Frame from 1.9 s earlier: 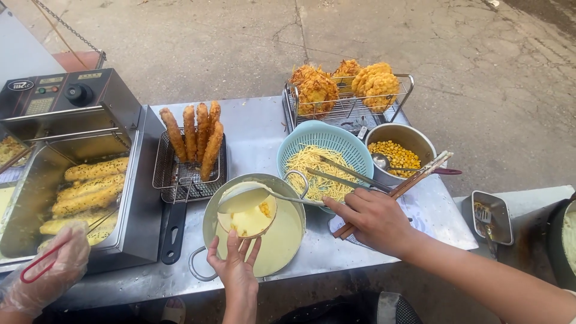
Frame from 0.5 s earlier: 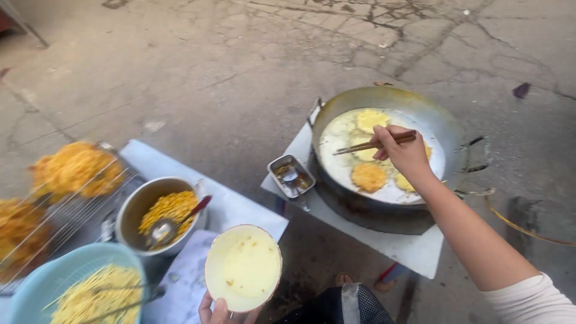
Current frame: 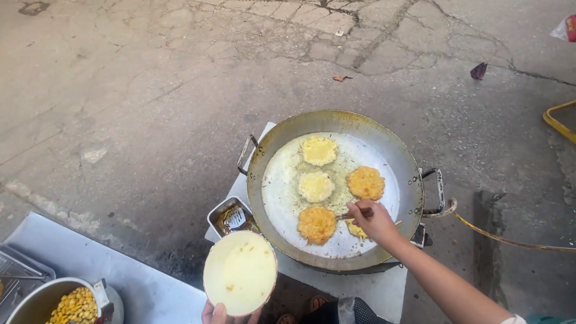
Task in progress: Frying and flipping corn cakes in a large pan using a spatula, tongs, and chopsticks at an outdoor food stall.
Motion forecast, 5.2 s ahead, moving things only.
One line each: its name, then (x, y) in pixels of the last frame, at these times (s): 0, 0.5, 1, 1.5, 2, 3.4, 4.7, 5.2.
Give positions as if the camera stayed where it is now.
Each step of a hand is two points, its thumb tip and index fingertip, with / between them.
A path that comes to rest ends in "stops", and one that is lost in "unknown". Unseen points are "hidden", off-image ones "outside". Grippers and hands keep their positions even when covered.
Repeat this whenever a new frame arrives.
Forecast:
small patterned bowl: hidden (231, 249) (229, 250) (225, 254) (217, 256) (191, 264) hidden hidden
pair of wooden chopsticks: (355, 214) (394, 200) (373, 233) (356, 251) (407, 217) (276, 205) (324, 145) (368, 164)
shredded yellow fritter: (357, 229) (367, 217) (332, 230) (328, 223) (342, 216) stops
pale yellow corn cake: (319, 150) (319, 150) (319, 150) (319, 150) (319, 150) (319, 150) (313, 143) (350, 154)
golden brown corn cake: (317, 224) (292, 212) stops
right hand: (348, 203)/(349, 216) (386, 187)/(399, 208) (373, 235)/(369, 235) (362, 273)/(360, 268) (422, 206)/(411, 211) (277, 204)/(275, 206) (318, 144)/(320, 147) (362, 165)/(366, 169)

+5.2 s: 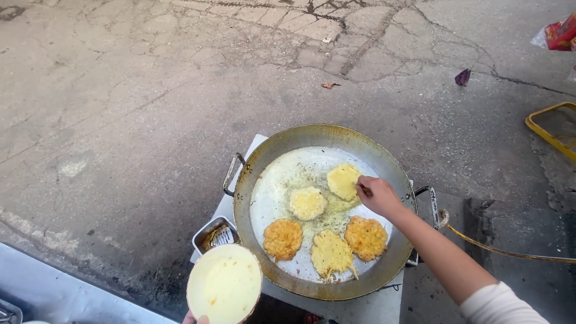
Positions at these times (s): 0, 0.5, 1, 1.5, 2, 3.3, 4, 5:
small patterned bowl: hidden (236, 272) (249, 235) (267, 214) (279, 199) (315, 198) (304, 190) (303, 189)
pair of wooden chopsticks: (364, 188) (343, 195) (340, 207) (341, 199) (341, 187) (347, 215) (334, 213) (331, 213)
pale yellow corn cake: (345, 181) (369, 200) stops
small pale corn cake: (307, 203) (308, 201) (317, 191) (320, 170) stops
right hand: (358, 189)/(361, 193) (338, 196)/(337, 199) (337, 207)/(338, 212) (338, 198)/(339, 202) (337, 188)/(337, 193) (343, 204)/(338, 209) (333, 208)/(330, 213) (330, 213)/(330, 216)

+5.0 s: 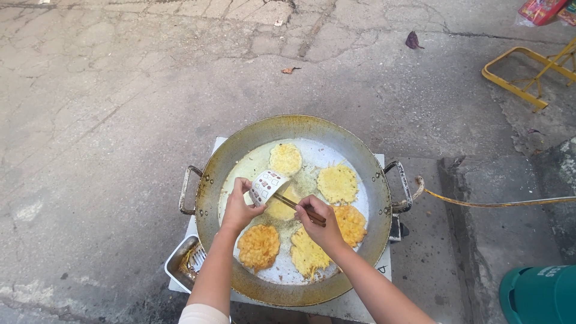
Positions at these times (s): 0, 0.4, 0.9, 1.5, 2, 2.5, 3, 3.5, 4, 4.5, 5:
small patterned bowl: (267, 187) (263, 189) (249, 187) (255, 189) (265, 191) (275, 196) (255, 209) outside outside hidden hidden
pair of wooden chopsticks: (298, 208) (306, 208) (294, 222) (297, 220) (304, 209) (308, 221) (315, 213) (218, 299) outside outside hidden
left hand: (266, 211)/(250, 190) (264, 210)/(249, 194) (259, 206)/(239, 193) (243, 196)/(225, 187) (266, 214)/(249, 194) (271, 216)/(261, 200) (258, 210)/(238, 201) outside outside outside outside
right hand: (296, 208)/(297, 211) (305, 207)/(303, 211) (290, 224)/(285, 225) (304, 227)/(295, 224) (302, 207)/(299, 209) (303, 219)/(301, 219) (319, 218)/(311, 216) (219, 293)/(214, 297) outside outside outside

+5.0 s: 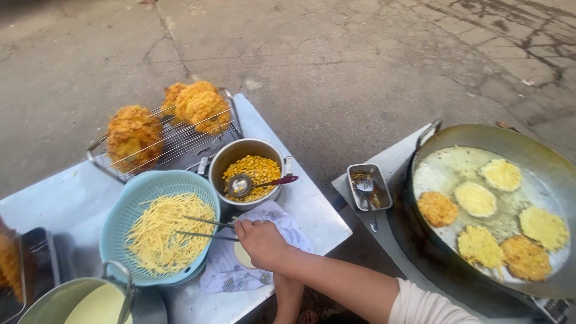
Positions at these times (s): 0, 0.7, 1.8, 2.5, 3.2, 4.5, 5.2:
metal tongs: (212, 229) (535, 224) (549, 205) (545, 217) (542, 205) outside (539, 265)
pale yellow corn cake: (544, 228) (544, 228) (544, 228) (544, 228) (544, 228) (559, 224) (563, 208)
small pale corn cake: (501, 175) (501, 175) (526, 176) (515, 178) (516, 167) (529, 175) (529, 175)
left hand: (300, 268)/(297, 251) (430, 249)/(429, 238) (386, 224)/(382, 219) (382, 229)/(379, 226) (392, 231)/(389, 228) (402, 230)/(401, 231) (418, 231)/(417, 232)
right hand: (255, 250)/(236, 221) (566, 259)/(569, 243) outside/(567, 205) outside/(574, 215) outside/(568, 207) outside outside/(574, 270)

